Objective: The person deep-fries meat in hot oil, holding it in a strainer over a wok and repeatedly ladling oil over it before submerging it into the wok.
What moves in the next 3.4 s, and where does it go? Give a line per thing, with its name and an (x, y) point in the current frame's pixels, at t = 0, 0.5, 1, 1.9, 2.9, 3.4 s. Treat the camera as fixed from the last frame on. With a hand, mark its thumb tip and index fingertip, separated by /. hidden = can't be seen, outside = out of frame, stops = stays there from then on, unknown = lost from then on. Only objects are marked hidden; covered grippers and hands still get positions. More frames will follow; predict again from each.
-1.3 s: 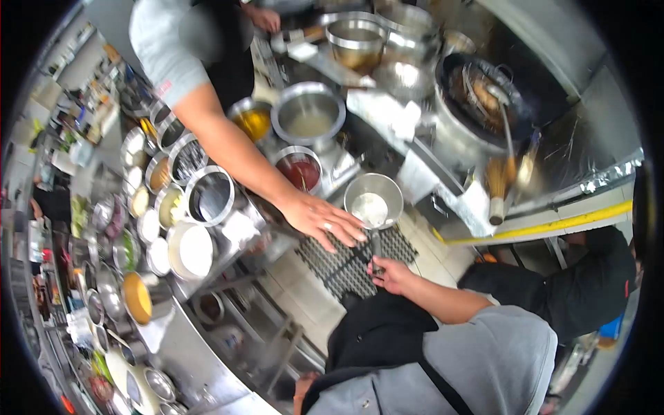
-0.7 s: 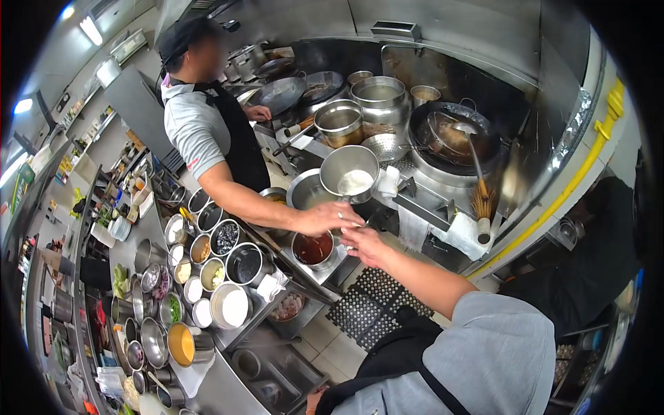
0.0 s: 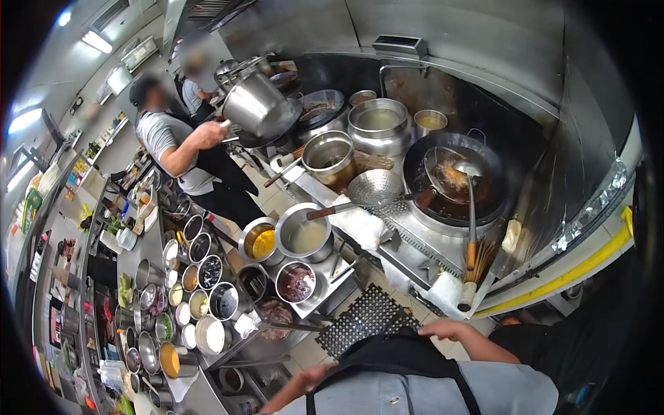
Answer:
long steel ladle: (471, 202) (470, 195) (472, 194) (486, 170) (476, 152) (467, 181)
wire mesh strainer with wooden handle: (448, 174) (448, 174) (452, 174) (447, 174) (441, 162) (452, 161)
golden fried piece of meat: (452, 173) (452, 173) (456, 171) (450, 169) (439, 156) (456, 157)
left hand: (330, 364)/(332, 370) (362, 185)/(356, 194) (414, 174)/(415, 201) (416, 196)/(414, 201) (399, 200)/(400, 204) (411, 198)/(410, 200)
right hand: (420, 333)/(422, 329) (458, 243)/(479, 226) (461, 235)/(467, 233) (478, 226)/(478, 229) (480, 203)/(481, 200) (475, 225)/(472, 223)

